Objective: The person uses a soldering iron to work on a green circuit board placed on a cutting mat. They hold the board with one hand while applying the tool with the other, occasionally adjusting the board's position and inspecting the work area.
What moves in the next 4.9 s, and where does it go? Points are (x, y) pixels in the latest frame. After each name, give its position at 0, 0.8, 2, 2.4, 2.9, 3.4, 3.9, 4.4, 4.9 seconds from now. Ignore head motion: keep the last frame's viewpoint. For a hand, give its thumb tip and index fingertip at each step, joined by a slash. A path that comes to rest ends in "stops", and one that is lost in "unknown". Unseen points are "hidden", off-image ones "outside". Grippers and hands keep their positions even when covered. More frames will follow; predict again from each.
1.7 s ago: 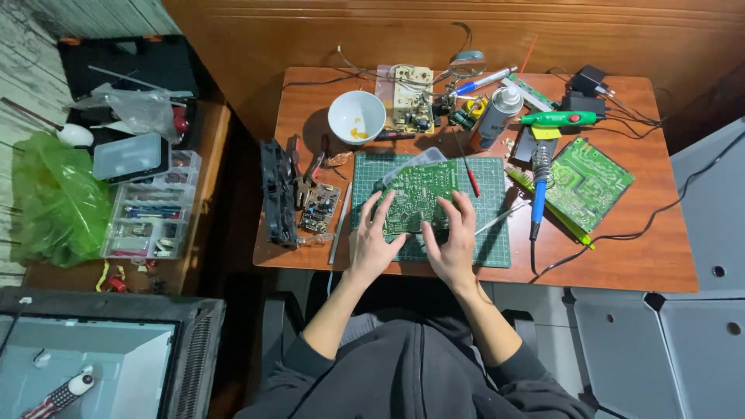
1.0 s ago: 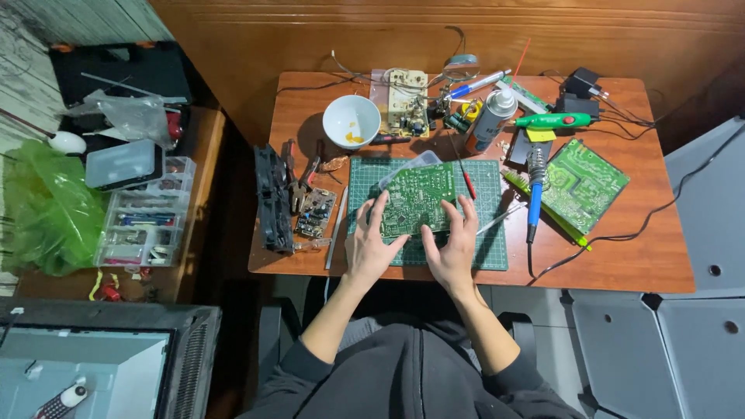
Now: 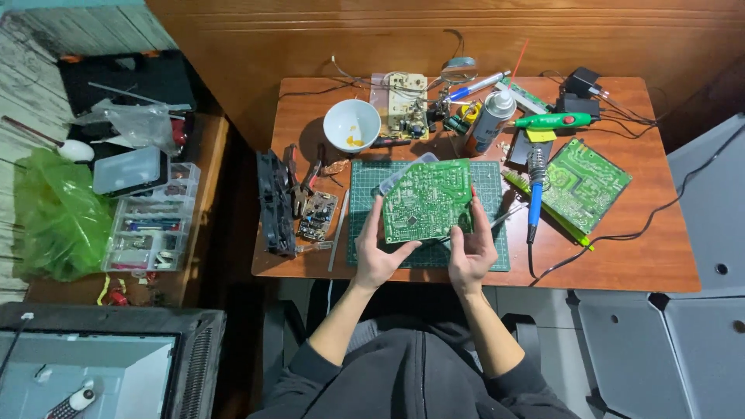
left hand: (417, 243)/(368, 195) (404, 231)/(377, 195) (402, 227)/(385, 210) (403, 229)/(370, 206) (403, 238)/(393, 223) (399, 236)/(390, 223) (401, 240)/(391, 230) (399, 238)/(389, 226) (401, 243)/(390, 231)
right hand: (454, 228)/(478, 204) (439, 226)/(477, 198) (439, 226)/(460, 203) (436, 229)/(467, 202) (429, 228)/(454, 205) (429, 228)/(451, 210) (430, 230)/(453, 211) (427, 232)/(451, 211) (432, 244)/(467, 212)

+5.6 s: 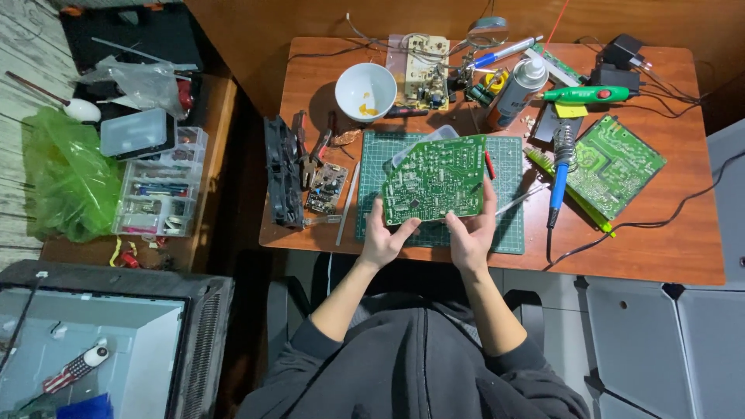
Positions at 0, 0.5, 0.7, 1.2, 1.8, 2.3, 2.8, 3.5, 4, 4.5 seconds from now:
green circuit board with a cut corner: (435, 179) (431, 179) (429, 177) (430, 177) (427, 175) (427, 175) (421, 170) (429, 168) (428, 170) (422, 168)
blue-handled soldering iron: (561, 178) (561, 178) (561, 178) (561, 178) (561, 178) (561, 178) (561, 178) (558, 180) (574, 200) (552, 230)
left hand: (417, 221)/(406, 210) (409, 217)/(406, 203) (410, 214)/(406, 204) (415, 219)/(405, 205) (411, 213)/(409, 210) (405, 212)/(404, 206) (396, 206)/(396, 198) (410, 207)/(409, 196) (406, 205)/(404, 191) (405, 202)/(402, 188)
right hand: (449, 213)/(483, 180) (441, 214)/(472, 181) (444, 217)/(472, 180) (444, 212)/(470, 181) (449, 207)/(475, 173) (453, 202)/(473, 172) (468, 213)/(495, 182) (547, 186)/(569, 170) (568, 215)/(584, 200) (576, 266)/(574, 242)

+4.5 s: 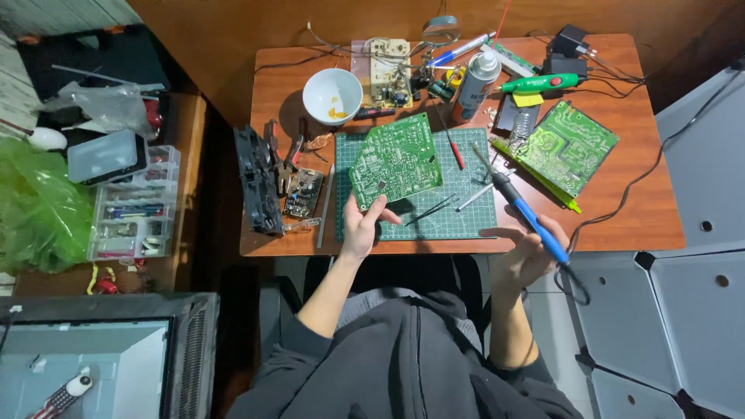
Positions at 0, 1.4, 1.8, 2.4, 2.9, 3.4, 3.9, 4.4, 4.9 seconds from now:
green circuit board with a cut corner: (396, 161) (370, 148) stops
blue-handled soldering iron: (520, 206) (470, 210) (462, 209) (463, 210) (460, 211) (459, 213) (460, 214) (460, 212) (466, 212)
left hand: (382, 196)/(378, 182) (365, 185)/(343, 163) (366, 186)/(347, 165) (367, 187)/(352, 167) stops
right hand: (544, 237)/(541, 215) (459, 194)/(450, 192) (458, 198)/(451, 195) (459, 200)/(455, 201) (455, 199)/(451, 200) (456, 202)/(451, 201) (458, 201)/(452, 201) (465, 199)/(452, 201) (474, 201)/(460, 200)

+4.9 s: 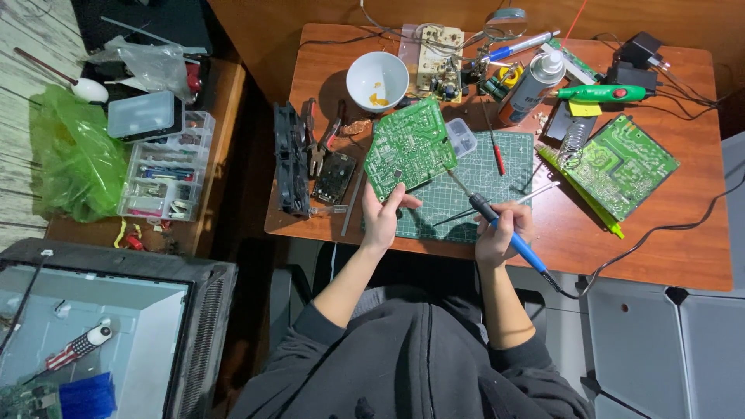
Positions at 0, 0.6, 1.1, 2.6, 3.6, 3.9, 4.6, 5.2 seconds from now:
right hand: (513, 213)/(496, 210) (502, 210)/(489, 211) (498, 211)/(486, 212) (497, 210)/(484, 213) (497, 209)/(485, 210) (503, 212)/(490, 212) (498, 210)/(486, 210) (506, 208)/(490, 210)

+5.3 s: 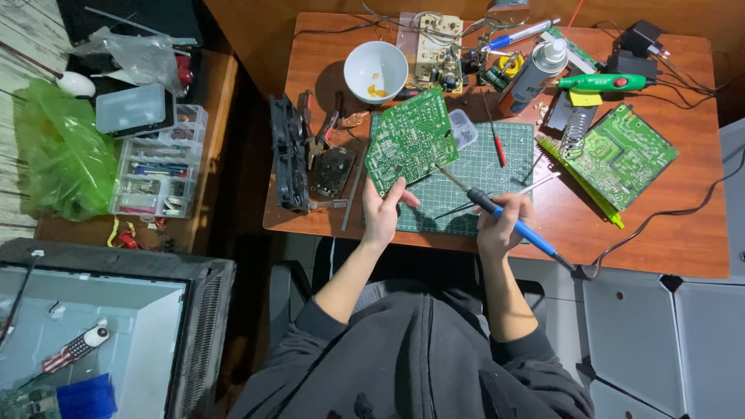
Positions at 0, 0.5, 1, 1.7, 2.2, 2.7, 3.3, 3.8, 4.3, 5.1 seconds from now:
blue-handled soldering iron: (504, 214) (513, 209) (516, 209) (513, 207) (520, 208) (502, 220) (490, 230) (489, 229) stops
right hand: (522, 199)/(496, 199) (542, 207)/(501, 192) (507, 195)/(507, 192) (508, 191)/(506, 194) (521, 190)/(511, 198) (502, 203)/(494, 207) (487, 211)/(484, 219) (488, 209)/(483, 219) (482, 209)/(481, 217) (482, 209)/(480, 218)

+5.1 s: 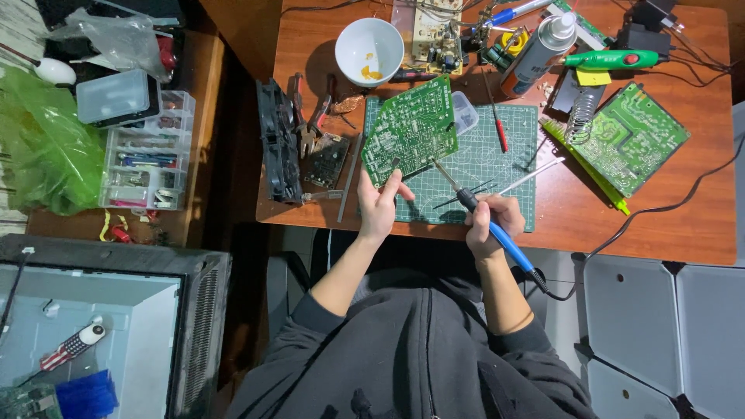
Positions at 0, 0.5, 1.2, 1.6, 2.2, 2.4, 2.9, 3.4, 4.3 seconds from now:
right hand: (483, 199)/(481, 208) (483, 200)/(481, 209) (483, 201)/(480, 209) (486, 199)/(482, 204) (489, 198)/(484, 207) (489, 199)/(484, 206) (488, 198)/(484, 204) (492, 196)/(487, 201) (499, 199)/(492, 201)

